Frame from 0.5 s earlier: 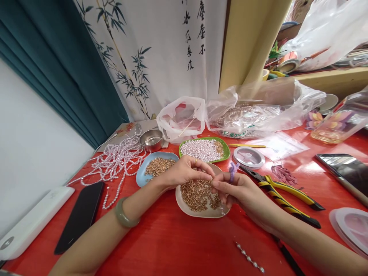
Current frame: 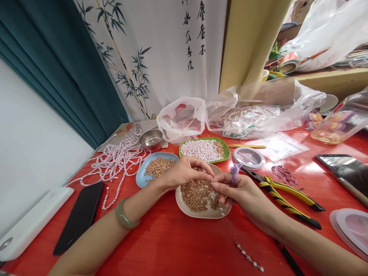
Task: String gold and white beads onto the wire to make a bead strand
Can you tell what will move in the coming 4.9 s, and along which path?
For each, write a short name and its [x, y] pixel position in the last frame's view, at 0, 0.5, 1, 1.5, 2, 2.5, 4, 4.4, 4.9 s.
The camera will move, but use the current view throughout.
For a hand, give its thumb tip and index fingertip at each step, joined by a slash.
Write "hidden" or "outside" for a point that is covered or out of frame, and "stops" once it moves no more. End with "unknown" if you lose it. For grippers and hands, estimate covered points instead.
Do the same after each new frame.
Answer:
wire strand of white and gold beads: [247, 256] [246, 255] [244, 253] [244, 251] [241, 249] [244, 252] stops
left hand: [214, 180]/[213, 178] [215, 182]/[213, 178] [214, 180]/[211, 178] [201, 160]/[203, 159] [186, 162]/[190, 162] [184, 164]/[188, 163] [214, 173]/[213, 170] [213, 174]/[212, 170] [214, 177]/[214, 174]
right hand: [211, 183]/[212, 185] [210, 182]/[214, 189] [210, 183]/[213, 187] [210, 182]/[211, 187] [209, 182]/[213, 187] [210, 182]/[213, 189] [213, 178]/[218, 191] [214, 178]/[218, 188] [212, 179]/[217, 191]

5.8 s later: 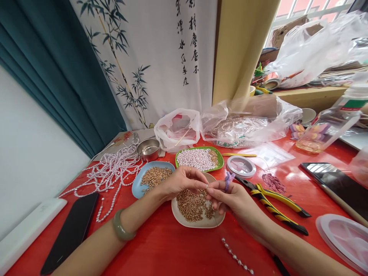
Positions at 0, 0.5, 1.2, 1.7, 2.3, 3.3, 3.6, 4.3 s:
left hand: [208, 187]/[207, 185] [208, 184]/[208, 184] [193, 185]/[194, 186] [206, 183]/[208, 183] [208, 185]/[208, 183] [207, 189]/[208, 188] [204, 184]/[207, 179] [189, 164]/[198, 165]
right hand: [206, 189]/[207, 192] [206, 187]/[203, 187] [206, 188]/[207, 196] [206, 190]/[211, 201] [206, 190]/[211, 200] [206, 192]/[210, 201] [206, 189]/[208, 200] [204, 189]/[206, 197]

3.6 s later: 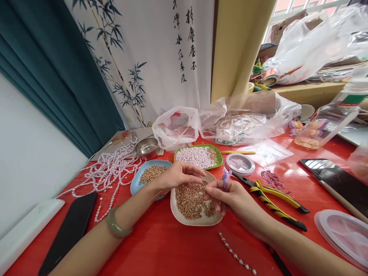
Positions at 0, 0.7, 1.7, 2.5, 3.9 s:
wire strand of white and gold beads: [235, 255] [228, 249] [228, 246] [228, 245] [236, 251]
left hand: [203, 182]/[206, 176] [188, 162]/[197, 163] [200, 163]/[203, 166] [201, 163]/[203, 164] [206, 177]/[205, 173]

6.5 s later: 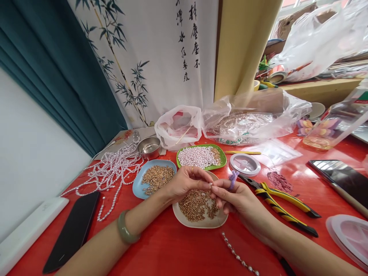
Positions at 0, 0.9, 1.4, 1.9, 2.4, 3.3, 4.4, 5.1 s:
left hand: [213, 188]/[213, 183] [213, 185]/[214, 181] [214, 185]/[212, 182] [213, 187]/[212, 182] [213, 186]/[213, 183] [213, 184]/[212, 185] [217, 161]/[222, 161] [211, 177]/[211, 174]
right hand: [209, 188]/[212, 194] [211, 187]/[211, 190] [212, 187]/[210, 186] [211, 186]/[211, 187] [213, 187]/[212, 184] [212, 189]/[206, 185] [212, 189]/[211, 191] [212, 185]/[213, 194]

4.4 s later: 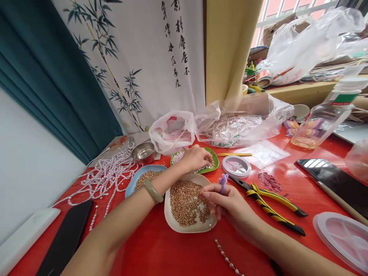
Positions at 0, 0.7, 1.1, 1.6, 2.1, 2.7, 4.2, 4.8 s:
wire strand of white and gold beads: [227, 259] [229, 261] [230, 262] [231, 263] [231, 264] [231, 264] [222, 249] [225, 251]
left hand: [209, 164]/[214, 164] [201, 180]/[202, 177] [202, 184]/[201, 180] [203, 185]/[201, 182] [203, 187]/[202, 182] [203, 188]/[203, 186] [191, 195]/[194, 194] [192, 178]/[194, 177]
right hand: [201, 192]/[201, 195] [202, 188]/[204, 198] [204, 190]/[207, 200] [206, 190]/[206, 197] [205, 191]/[207, 198] [201, 189]/[205, 201] [197, 193]/[200, 198] [197, 192]/[202, 203]

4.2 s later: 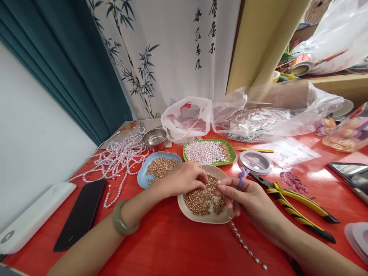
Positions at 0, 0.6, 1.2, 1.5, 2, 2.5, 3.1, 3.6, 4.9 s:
wire strand of white and gold beads: [245, 246] [249, 250] [251, 250] [251, 251] [251, 251] [251, 249] [250, 250] [250, 248] [255, 251]
small gold bead: hidden [212, 169] [214, 172] [214, 173] [214, 173] [213, 177] hidden hidden hidden
left hand: [207, 187]/[209, 186] [211, 170]/[213, 169] [215, 172]/[214, 170] [215, 173]/[214, 171] [214, 174]/[214, 171] [214, 180]/[214, 175] [195, 160]/[199, 161] [197, 160]/[198, 160] [215, 171]/[216, 167]
right hand: [217, 186]/[218, 191] [217, 185]/[222, 197] [218, 186]/[223, 199] [218, 186]/[223, 197] [217, 186]/[223, 198] [217, 185]/[219, 196] [217, 185]/[219, 196] [217, 185]/[221, 195] [220, 184]/[224, 197]

